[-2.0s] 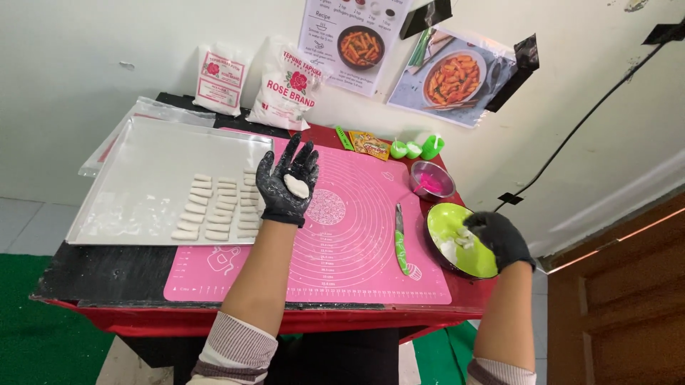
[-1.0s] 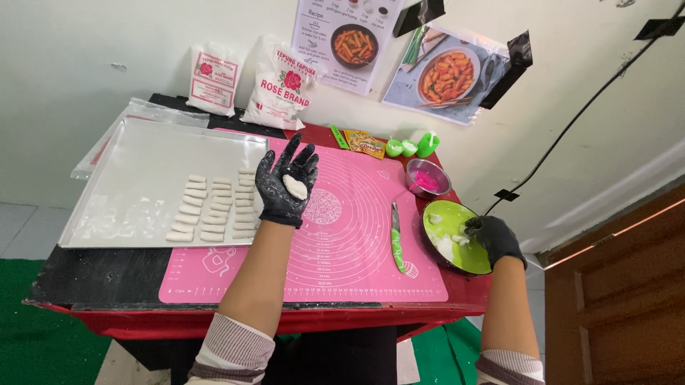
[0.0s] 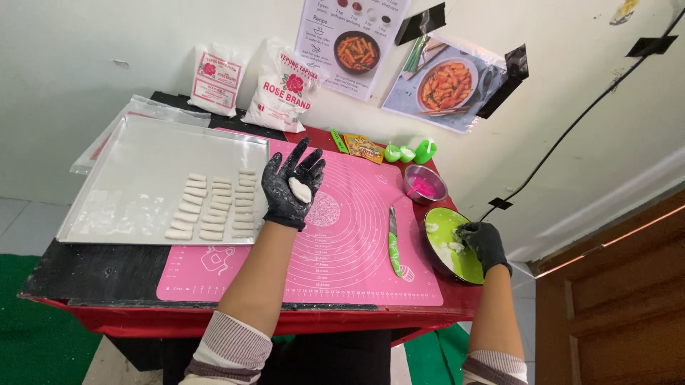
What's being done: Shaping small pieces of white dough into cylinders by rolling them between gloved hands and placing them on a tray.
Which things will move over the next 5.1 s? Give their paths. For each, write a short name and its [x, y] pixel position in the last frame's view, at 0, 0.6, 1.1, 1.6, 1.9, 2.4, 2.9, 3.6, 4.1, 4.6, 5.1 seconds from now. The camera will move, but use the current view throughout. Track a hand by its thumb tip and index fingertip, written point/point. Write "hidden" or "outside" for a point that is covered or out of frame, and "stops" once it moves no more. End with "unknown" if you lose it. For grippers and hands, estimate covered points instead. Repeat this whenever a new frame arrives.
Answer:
small white dough scrap: [456, 246] [453, 244] [462, 229] [341, 182] hidden hidden hidden hidden hidden hidden hidden
left hand: [281, 155]/[306, 143] [282, 154]/[308, 142] [276, 156]/[304, 142] [264, 149]/[316, 134] [261, 147]/[312, 132] [263, 142]/[321, 130] [281, 144]/[343, 143] [295, 159]/[341, 141] [291, 148]/[334, 139] [287, 148]/[323, 142] [268, 148]/[303, 137]
right hand: [458, 230]/[462, 227] [451, 234]/[456, 231] [462, 217]/[464, 220] [340, 182]/[338, 173] [299, 188]/[307, 178] [312, 177]/[324, 159] [302, 192]/[305, 178] [308, 191]/[313, 177] [303, 188]/[310, 177] [305, 182]/[309, 175] [330, 174]/[320, 165]

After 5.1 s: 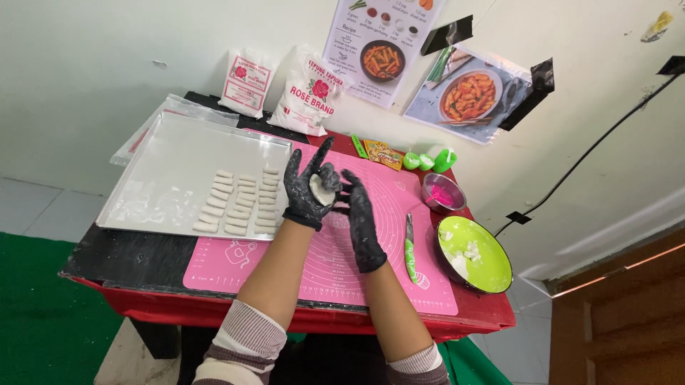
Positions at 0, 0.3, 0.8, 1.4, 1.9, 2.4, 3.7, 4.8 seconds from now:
pink plastic spoon: [443, 197] [443, 197] [443, 197] [443, 197] [444, 200] [461, 192] [365, 183] [371, 191]
left hand: [293, 152]/[327, 143] [289, 154]/[339, 145] [303, 157]/[332, 145] [303, 157]/[327, 145] [299, 155]/[334, 144] [297, 155]/[333, 147] [293, 157]/[327, 139] [290, 149]/[344, 134]
right hand: [352, 181]/[342, 171] [374, 180]/[357, 168] [371, 181]/[353, 169] [417, 198]/[436, 188] [457, 207]/[467, 199] [475, 210]/[477, 205] [396, 215]/[402, 203] [411, 233]/[408, 229]

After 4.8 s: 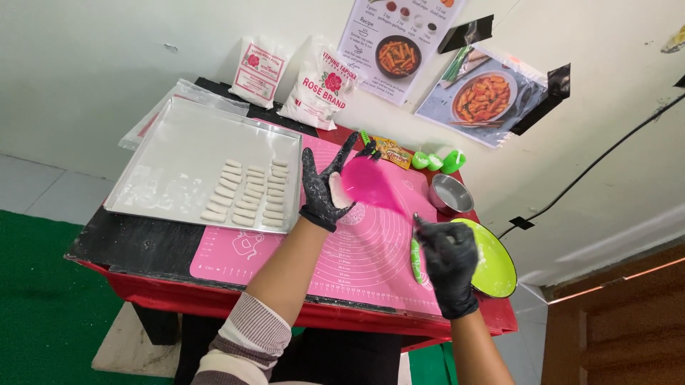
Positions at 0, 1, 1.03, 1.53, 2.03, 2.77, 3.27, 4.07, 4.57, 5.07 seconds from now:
pink plastic spoon: [383, 192] [459, 203] stops
left hand: [303, 145]/[359, 132] [303, 150]/[347, 137] [303, 150]/[348, 137] [313, 145]/[355, 130] [319, 139]/[365, 134] [326, 145]/[364, 140] [360, 154]/[382, 146] [353, 157]/[376, 153] [335, 146]/[352, 155] [311, 150]/[357, 148]
right hand: [419, 236]/[417, 233] [474, 212]/[482, 205] [473, 210]/[482, 201] [353, 178]/[397, 145] [343, 177]/[348, 172] [334, 204]/[340, 179] [351, 190]/[351, 185] [348, 188]/[350, 180] [365, 185]/[342, 180] [368, 188]/[345, 181]

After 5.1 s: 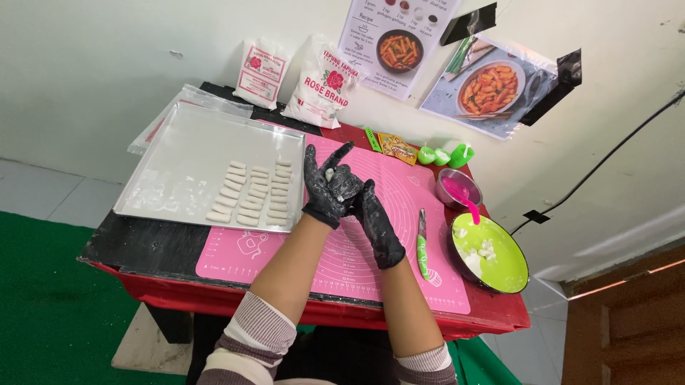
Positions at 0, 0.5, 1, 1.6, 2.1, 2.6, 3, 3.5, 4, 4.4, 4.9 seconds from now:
white dough lump: [333, 180] [340, 184] [352, 187] [360, 191] [353, 187] [351, 189] [351, 193] [352, 198] [345, 180] [354, 187] [361, 194]
left hand: [309, 147]/[355, 143] [316, 139]/[355, 133] [354, 151]/[383, 155] [362, 156]/[397, 168] [359, 144]/[387, 151] [346, 145]/[387, 149] [358, 151]/[400, 169] [364, 160]/[395, 163] [340, 152]/[367, 142] [364, 171]/[383, 149] [370, 181]/[392, 159]
right hand: [369, 184]/[346, 177] [337, 194]/[343, 168] [368, 179]/[381, 170] [367, 182]/[360, 174] [360, 182]/[359, 171] [350, 199]/[365, 182] [345, 203]/[358, 186] [358, 199]/[362, 185] [344, 187]/[353, 167] [349, 193]/[356, 179] [351, 187]/[356, 181]

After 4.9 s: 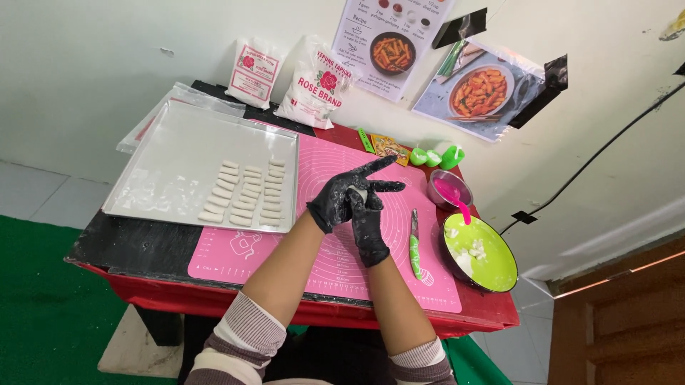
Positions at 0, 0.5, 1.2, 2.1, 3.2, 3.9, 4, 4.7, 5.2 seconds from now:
white dough lump: [358, 195] [347, 189] [347, 199] [351, 193] [350, 191] [342, 183] [344, 184] [348, 195] [347, 190]
left hand: [367, 182]/[388, 160] [346, 152]/[379, 154] [355, 158]/[390, 173] [359, 163]/[383, 156] [351, 149]/[388, 156] [330, 145]/[368, 142] [337, 147]/[371, 142] [350, 153]/[393, 172] [341, 147]/[386, 164]
right hand: [347, 188]/[352, 182] [347, 200]/[362, 187] [354, 201]/[360, 189] [355, 196]/[356, 183] [374, 186]/[363, 186] [377, 176]/[363, 168] [375, 177]/[363, 169] [362, 200]/[367, 198] [357, 181]/[356, 177]

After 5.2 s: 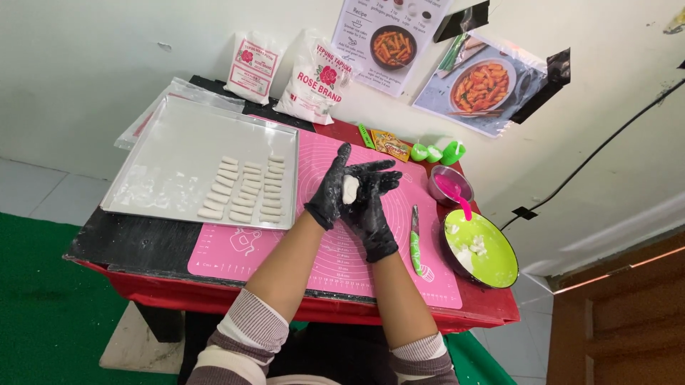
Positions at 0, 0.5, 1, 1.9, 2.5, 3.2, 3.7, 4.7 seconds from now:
left hand: [345, 146]/[391, 163] [348, 147]/[397, 163] [367, 158]/[405, 174] [328, 147]/[364, 146] [358, 157]/[389, 157] [371, 168]/[394, 163] [372, 169]/[395, 162] [354, 153]/[373, 150]
right hand: [360, 179]/[359, 176] [357, 177]/[347, 181] [363, 183]/[350, 182] [341, 200]/[345, 175] [352, 190]/[355, 175] [352, 186]/[350, 177] [354, 185]/[354, 178] [352, 177]/[345, 168]

